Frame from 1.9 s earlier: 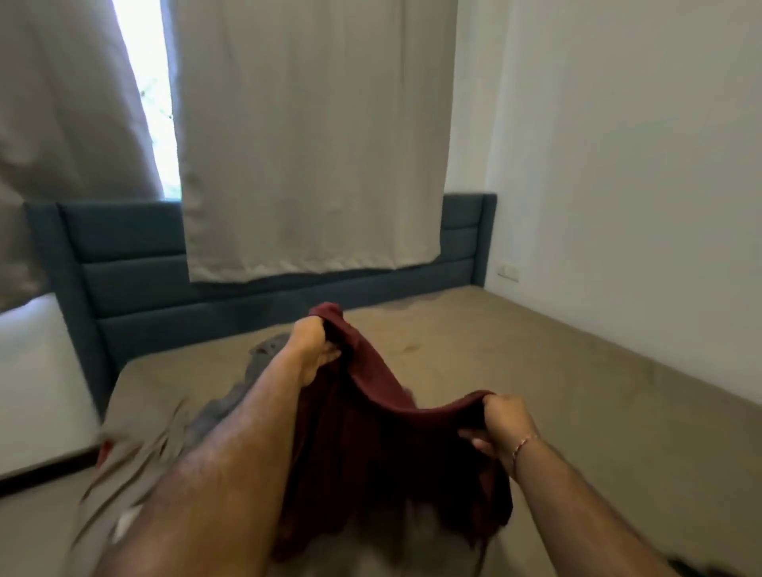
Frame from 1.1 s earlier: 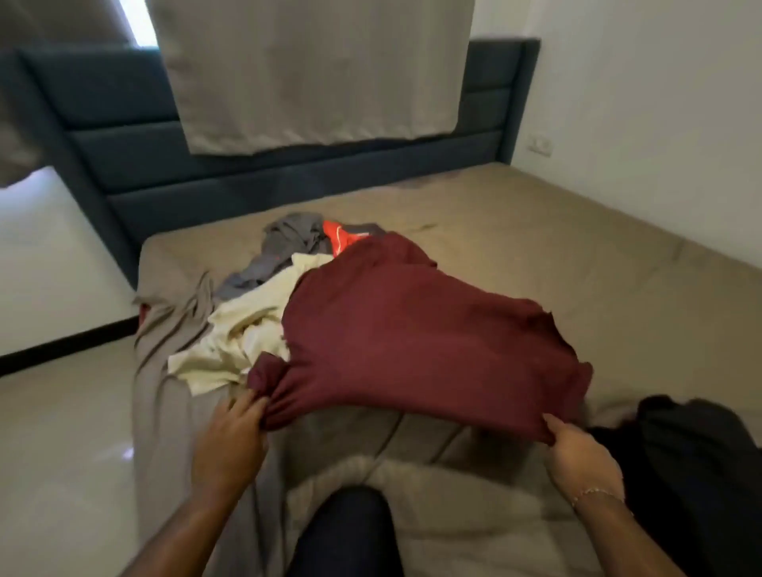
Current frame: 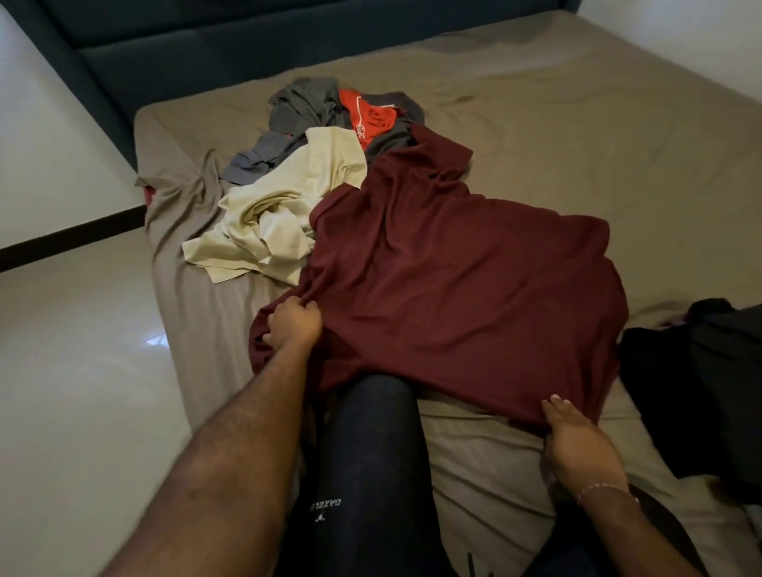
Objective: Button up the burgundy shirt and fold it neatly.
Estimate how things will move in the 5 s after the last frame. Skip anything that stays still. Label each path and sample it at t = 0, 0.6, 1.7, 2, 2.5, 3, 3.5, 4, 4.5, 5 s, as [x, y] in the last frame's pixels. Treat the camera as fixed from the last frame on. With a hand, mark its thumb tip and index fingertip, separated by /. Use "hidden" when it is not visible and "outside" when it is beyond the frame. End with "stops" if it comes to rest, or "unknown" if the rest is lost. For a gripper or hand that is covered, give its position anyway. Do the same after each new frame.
burgundy shirt: [458, 292] [453, 294] [456, 250] [457, 255] [454, 272] [444, 309] [456, 308] [460, 317] [453, 303] [450, 293]
left hand: [311, 304]/[304, 307] [298, 340]/[298, 335] [387, 321]/[384, 318] [356, 285]/[342, 283] [297, 284]/[272, 277] [274, 347]/[218, 343] [294, 299]/[283, 306] [352, 329]/[355, 329] [355, 324]/[358, 318] [321, 287]/[321, 285]
right hand: [554, 440]/[548, 398] [584, 449]/[565, 406] [563, 352]/[606, 333] [571, 356]/[572, 362] [601, 384]/[600, 384] [603, 421]/[613, 423] [527, 419]/[527, 407] [413, 384]/[410, 366] [459, 372]/[450, 355] [541, 345]/[549, 325]

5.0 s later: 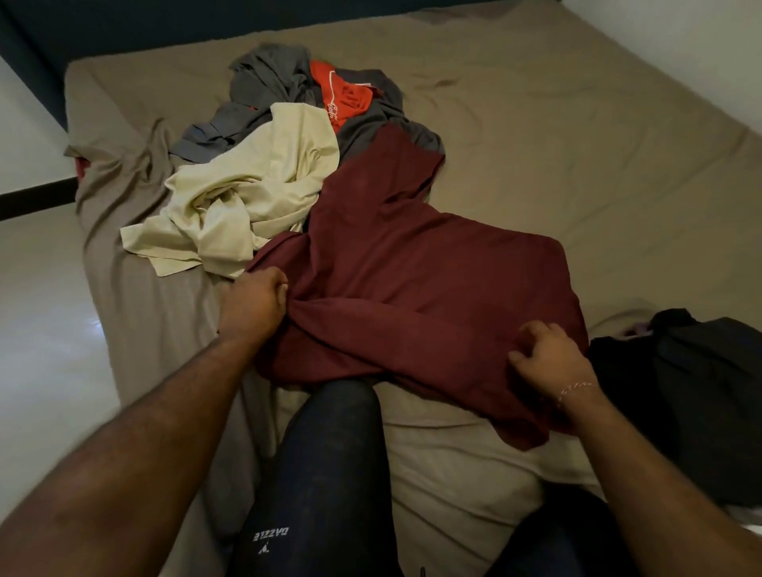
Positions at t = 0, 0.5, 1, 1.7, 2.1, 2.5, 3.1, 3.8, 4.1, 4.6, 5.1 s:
burgundy shirt: [423, 297] [416, 297] [422, 295] [422, 294] [420, 315] [435, 313] [437, 313] [412, 338] [416, 349] [404, 316] [373, 309]
left hand: [283, 287]/[283, 284] [332, 373]/[327, 323] [300, 347]/[313, 316] [256, 325]/[276, 298] [283, 361]/[273, 331] [430, 237]/[445, 227] [427, 247]/[418, 233] [292, 335]/[268, 294] [333, 337]/[331, 309] [352, 289]/[340, 252] [405, 377]/[431, 332]
right hand: [513, 355]/[522, 334] [544, 422]/[547, 383] [600, 359]/[586, 352] [539, 395]/[505, 360] [521, 422]/[507, 380] [497, 297]/[509, 248] [500, 294]/[517, 274] [527, 420]/[543, 397] [497, 415]/[521, 377] [386, 371]/[398, 324] [470, 312]/[468, 306]

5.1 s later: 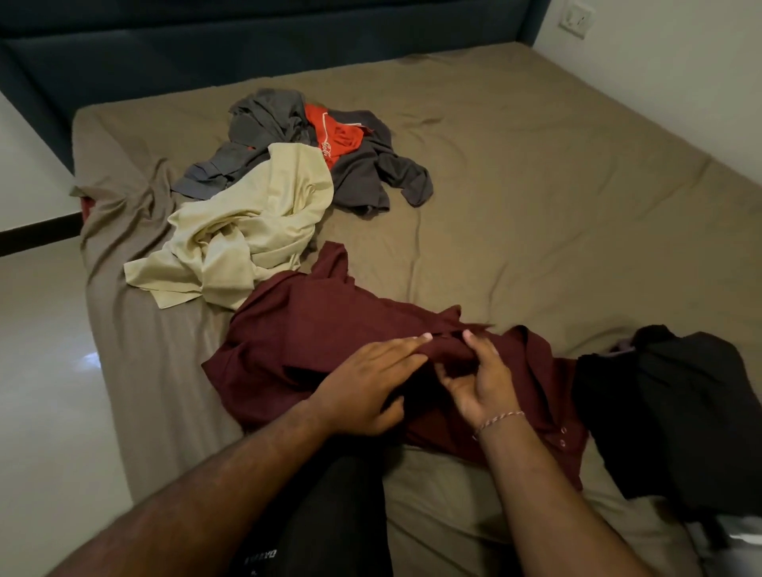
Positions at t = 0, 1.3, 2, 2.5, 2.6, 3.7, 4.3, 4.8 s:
burgundy shirt: [369, 333] [404, 359] [352, 360] [404, 358] [440, 369] [466, 376] [470, 391] [492, 314]
left hand: [402, 398]/[424, 353] [553, 401]/[508, 376] [425, 368]/[404, 328] [522, 456]/[525, 388] [567, 474]/[568, 403] [541, 418]/[518, 373] [400, 380]/[393, 354] [505, 316]/[504, 327]
right hand: [460, 334]/[459, 328] [536, 395]/[536, 364] [473, 391]/[481, 392] [541, 402]/[539, 390] [589, 413]/[589, 400] [547, 401]/[555, 385] [495, 370]/[533, 362] [495, 371]/[480, 329]

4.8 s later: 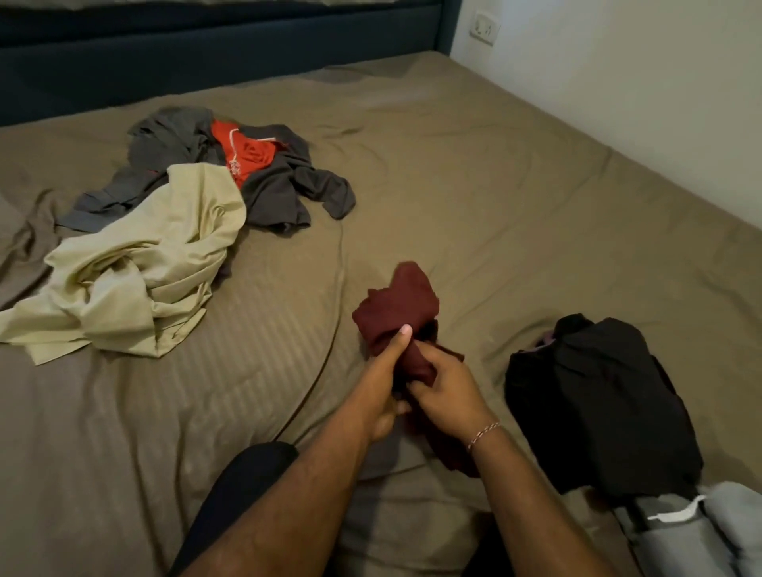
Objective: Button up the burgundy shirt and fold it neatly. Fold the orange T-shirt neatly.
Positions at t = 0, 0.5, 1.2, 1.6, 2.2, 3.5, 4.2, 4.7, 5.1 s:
burgundy shirt: [405, 327] [503, 215] [479, 244] stops
orange T-shirt: [244, 151] [244, 151] [244, 151] [244, 151] [244, 151] [244, 151] [209, 162] [188, 121] [241, 196]
left hand: [414, 329]/[421, 339] [469, 251]/[477, 252] [290, 220]/[274, 183] [284, 220]/[274, 204] [282, 211]/[272, 205] [232, 229]/[214, 211] [170, 124]/[186, 131] outside outside
right hand: [412, 386]/[393, 345] [488, 291]/[476, 248] [296, 229]/[301, 192] [287, 231]/[292, 209] [286, 233]/[289, 210] [240, 154]/[235, 138] [226, 198]/[235, 154] [246, 5]/outside outside

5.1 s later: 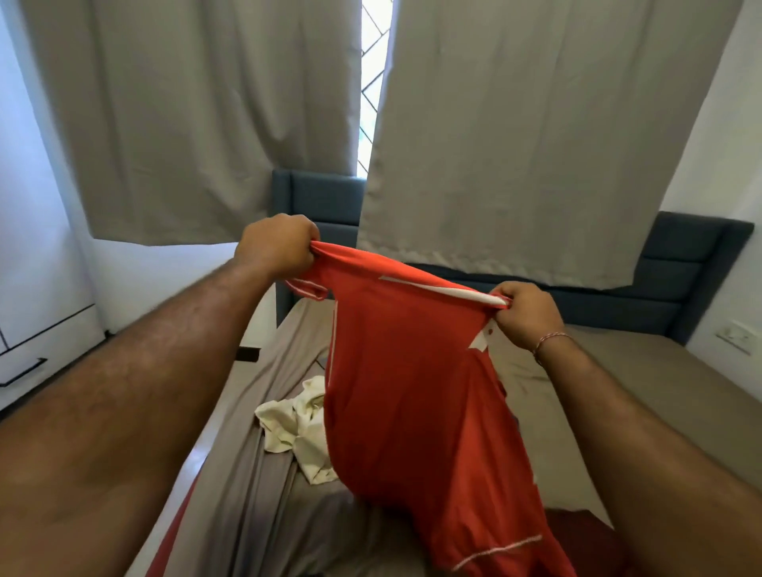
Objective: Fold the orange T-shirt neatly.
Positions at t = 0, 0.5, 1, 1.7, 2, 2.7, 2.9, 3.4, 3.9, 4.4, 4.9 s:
orange T-shirt: [423, 399] [385, 422] [381, 439] [406, 385] [453, 379] [398, 478] [403, 479] [401, 477] [397, 471] [404, 473] [402, 459]
left hand: [302, 251]/[311, 255] [348, 355]/[353, 358] [377, 353]/[385, 351] [413, 312]/[398, 312] [429, 329]/[431, 315] [360, 471]/[359, 453] [370, 563]/[362, 539] [291, 504]/[297, 503] [273, 450]/[262, 439] [328, 549]/[339, 506] [347, 482]/[345, 479]
right hand: [499, 314]/[488, 308] [449, 341]/[438, 349] [413, 360]/[413, 347] [493, 337]/[508, 310] [513, 285]/[576, 263] [421, 469]/[424, 448] [418, 552]/[417, 541] outside/[397, 572] [433, 531]/[437, 503] [384, 576]/[390, 539] [405, 518]/[407, 520]

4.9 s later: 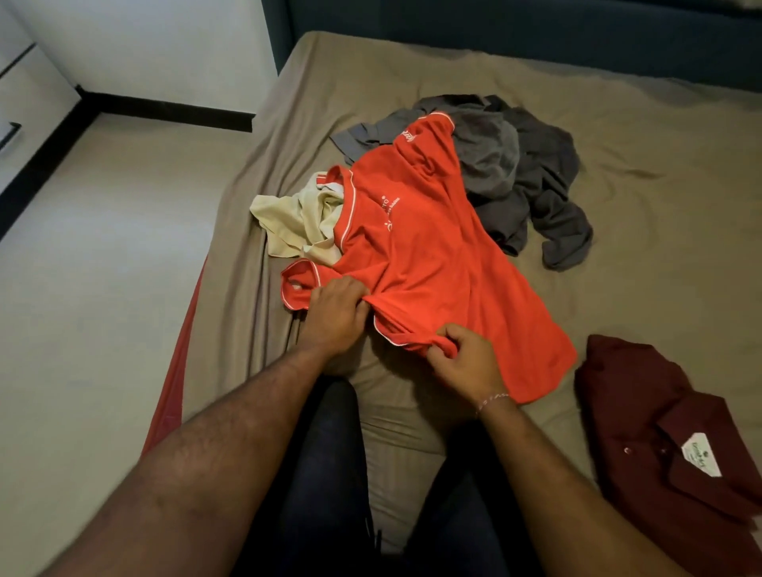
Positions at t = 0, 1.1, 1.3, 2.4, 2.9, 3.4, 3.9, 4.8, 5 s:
orange T-shirt: [435, 268] [438, 290] [435, 293] [442, 76] outside [379, 313] [378, 279] [384, 252] [385, 249]
left hand: [366, 304]/[364, 298] [290, 230]/[299, 242] [256, 168]/[271, 173] outside outside [214, 409]/[186, 371] [190, 303]/[176, 272] [256, 269]/[252, 272] [229, 276]/[220, 276]
right hand: [433, 351]/[435, 353] [558, 307]/[535, 290] [533, 260]/[546, 276] outside outside [549, 425]/[545, 386] [548, 360]/[533, 351] [509, 324]/[518, 328] [520, 330]/[526, 332]

